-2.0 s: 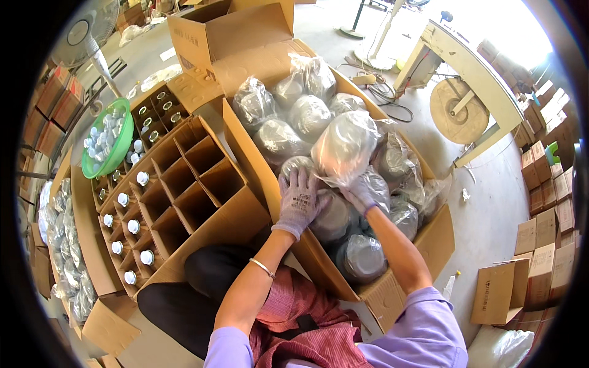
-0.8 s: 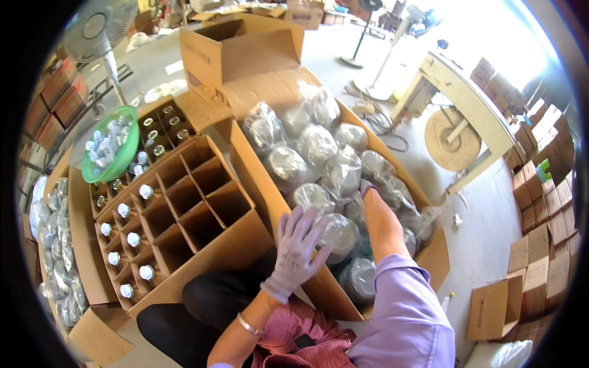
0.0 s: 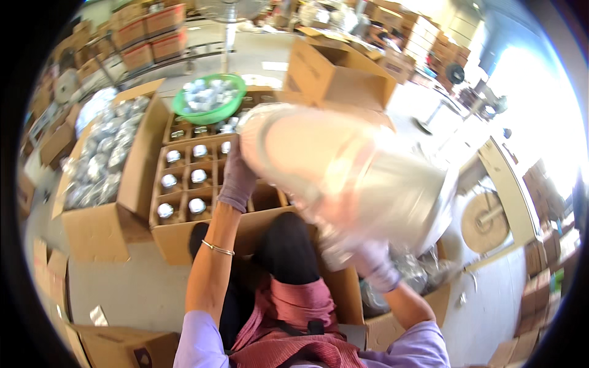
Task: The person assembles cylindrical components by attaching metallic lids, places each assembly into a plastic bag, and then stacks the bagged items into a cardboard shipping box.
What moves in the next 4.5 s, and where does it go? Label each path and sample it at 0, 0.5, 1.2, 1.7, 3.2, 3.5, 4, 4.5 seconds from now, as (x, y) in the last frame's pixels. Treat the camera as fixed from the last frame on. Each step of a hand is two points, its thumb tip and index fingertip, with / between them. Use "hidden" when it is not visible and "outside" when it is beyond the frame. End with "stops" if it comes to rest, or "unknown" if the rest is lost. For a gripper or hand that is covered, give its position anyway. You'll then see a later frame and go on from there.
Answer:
pink thermos shell: (341, 175) (265, 266) (264, 275) (259, 265) (242, 261) (242, 261) (242, 261) (252, 262)
grey round lid: (260, 138) (249, 202) (253, 209) (243, 196) (158, 167) (156, 200) (140, 172) (172, 226)
silver glass thermos liner: (198, 210) (198, 210) (198, 210) (198, 210) (204, 217) (214, 205) (168, 157) (227, 185)
clear plastic bag: (336, 189) (260, 257) (264, 297) (253, 297) stops
left hand: (233, 133)/(255, 126) (224, 221)/(224, 196) (217, 173)/(246, 187) (203, 240)/(208, 200) (131, 179)/(137, 166) (163, 211)/(178, 199) (170, 162)/(183, 148) (181, 227)/(190, 207)
right hand: (357, 233)/(363, 216) (273, 265)/(273, 189) (241, 228)/(235, 206) (282, 182)/(275, 173) (202, 223)/(197, 213) (214, 218)/(206, 207) (213, 194)/(184, 197) (251, 207)/(251, 143)

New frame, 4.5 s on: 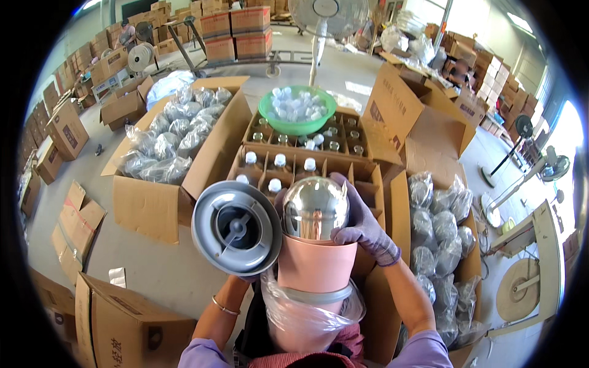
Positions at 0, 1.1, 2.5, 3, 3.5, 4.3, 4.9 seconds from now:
pink thermos shell: (313, 287) (312, 291) (312, 291) (312, 291) (310, 293) (319, 299) (306, 293)
grey round lid: (237, 228) (278, 187) (333, 140) (322, 222) (315, 240) (335, 237) (314, 241)
silver glass thermos liner: (316, 212) (308, 254) (318, 249) (318, 249) hidden hidden hidden
left hand: (246, 233)/(260, 215) (265, 190)/(256, 177) (345, 175)/(324, 147) (308, 233)/(312, 205) (283, 227)/(303, 234) (341, 233)/(343, 220) (299, 242)/(309, 239)
right hand: (332, 238)/(342, 171) (306, 266)/(310, 243) (308, 167)/(322, 132) (360, 202)/(332, 196) (359, 239)/(331, 229) (361, 203)/(327, 213) (363, 213)/(326, 228)

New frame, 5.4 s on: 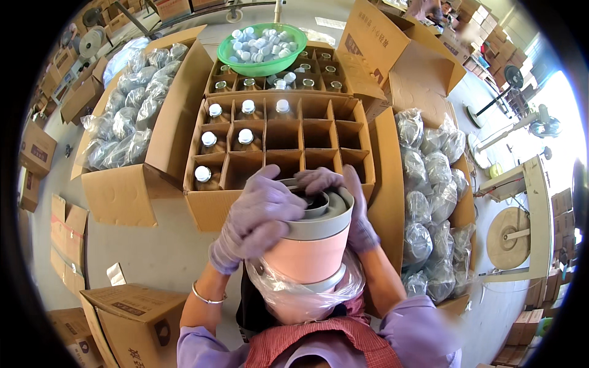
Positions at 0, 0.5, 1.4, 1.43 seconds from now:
pink thermos shell: (306, 264) (308, 267) (320, 293) (305, 277)
grey round lid: (311, 209) (326, 210) (306, 190) (283, 178)
clear plastic bag: (306, 294) (306, 294) (313, 252) (295, 240)
left hand: (291, 227)/(299, 217) (298, 221)/(301, 223) (279, 233)/(260, 182) (260, 212)/(239, 176)
right hand: (342, 170)/(314, 194) (347, 155)/(311, 190) (334, 188)/(341, 145) (338, 187)/(343, 135)

